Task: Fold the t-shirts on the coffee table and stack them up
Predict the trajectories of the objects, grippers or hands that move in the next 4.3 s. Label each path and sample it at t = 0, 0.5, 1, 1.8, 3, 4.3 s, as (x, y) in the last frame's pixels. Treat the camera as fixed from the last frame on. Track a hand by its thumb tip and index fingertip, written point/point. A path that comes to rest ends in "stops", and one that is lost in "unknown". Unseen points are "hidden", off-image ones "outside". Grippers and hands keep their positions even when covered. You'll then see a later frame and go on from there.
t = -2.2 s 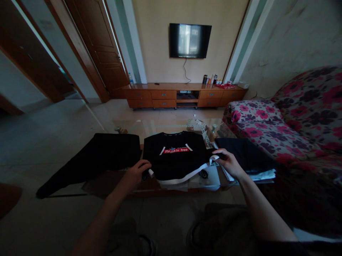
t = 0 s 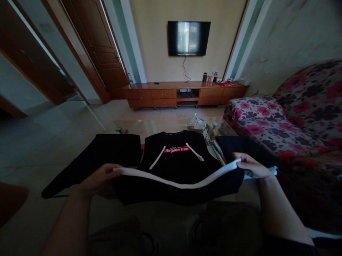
black t-shirt with white hem and red print: (177, 169) (178, 166) (178, 166) (177, 165) (174, 154) (175, 160)
left hand: (121, 173)/(123, 172) (141, 165)/(138, 160) (137, 164)/(139, 160) (138, 163)/(138, 153) (170, 168)/(171, 159) (153, 162)/(149, 153)
right hand: (238, 165)/(240, 164) (221, 159)/(221, 155) (222, 159)/(217, 159) (217, 158)/(214, 153) (168, 167)/(169, 157) (201, 154)/(207, 146)

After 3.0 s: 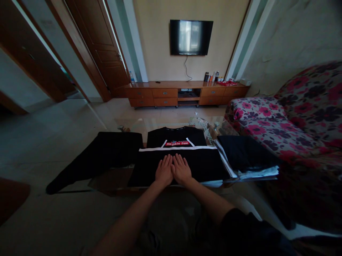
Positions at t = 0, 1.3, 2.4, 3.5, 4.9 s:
black t-shirt with white hem and red print: (176, 153) (178, 159) (175, 159) (176, 160) (176, 157)
left hand: (172, 167)/(173, 157) (156, 160)/(151, 152) (150, 159)/(144, 150) (154, 139)/(154, 137) (153, 131)/(152, 130)
right hand: (171, 166)/(172, 156) (203, 153)/(208, 146) (201, 153)/(207, 146) (199, 133)/(203, 130) (198, 124)/(198, 126)

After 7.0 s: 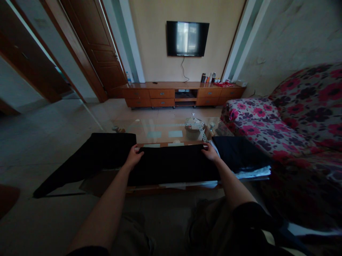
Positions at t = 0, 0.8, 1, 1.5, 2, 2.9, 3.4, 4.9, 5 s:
left hand: (143, 153)/(139, 146) (141, 153)/(141, 151) (141, 155)/(139, 151) (153, 156)/(153, 149) (159, 158)/(160, 150) (169, 158)/(168, 149) (170, 156)/(170, 148) (164, 167)/(165, 158) (158, 167)/(159, 157)
right hand: (202, 150)/(202, 144) (203, 152)/(202, 153) (204, 152)/(202, 152) (204, 151)/(201, 145) (196, 153)/(195, 145) (175, 156)/(178, 150) (170, 154)/(174, 147) (181, 163)/(182, 154) (185, 163)/(185, 154)

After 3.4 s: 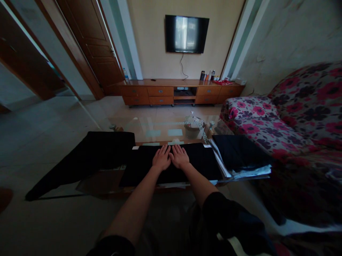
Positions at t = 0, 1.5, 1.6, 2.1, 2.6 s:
left hand: (170, 156)/(170, 147) (164, 167)/(165, 157) (158, 167)/(159, 157) (146, 163)/(141, 154) (136, 164)/(125, 162)
right hand: (170, 154)/(174, 147) (182, 162)/(182, 153) (186, 162)/(186, 153) (194, 157)/(201, 149) (195, 158)/(202, 149)

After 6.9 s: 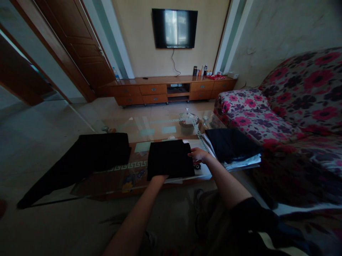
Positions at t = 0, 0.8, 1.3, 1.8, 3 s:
black t-shirt with white hem and red print: (170, 159) (173, 158) (170, 162) (170, 163) (169, 171)
right hand: (185, 156)/(187, 155) (190, 155)/(190, 154) (170, 149)/(168, 142) (171, 149)/(172, 141) (175, 159)/(175, 153)

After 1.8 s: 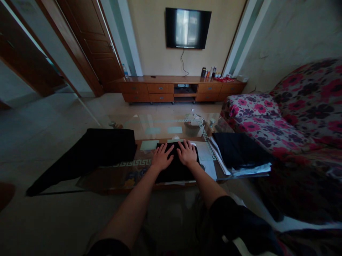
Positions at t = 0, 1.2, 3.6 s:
black t-shirt with white hem and red print: (176, 164) (176, 172) (173, 148)
left hand: (173, 156)/(173, 146) (168, 151)/(168, 150) (154, 152)/(165, 141)
right hand: (177, 150)/(179, 142) (183, 161)/(182, 154) (200, 140)/(193, 141)

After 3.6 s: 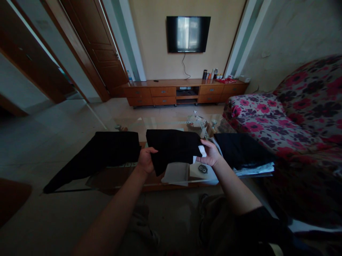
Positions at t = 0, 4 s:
black t-shirt with white hem and red print: (174, 148) (244, 146)
left hand: (156, 152)/(166, 141) (181, 163)/(183, 166)
right hand: (199, 140)/(193, 141) (231, 156)/(234, 157)

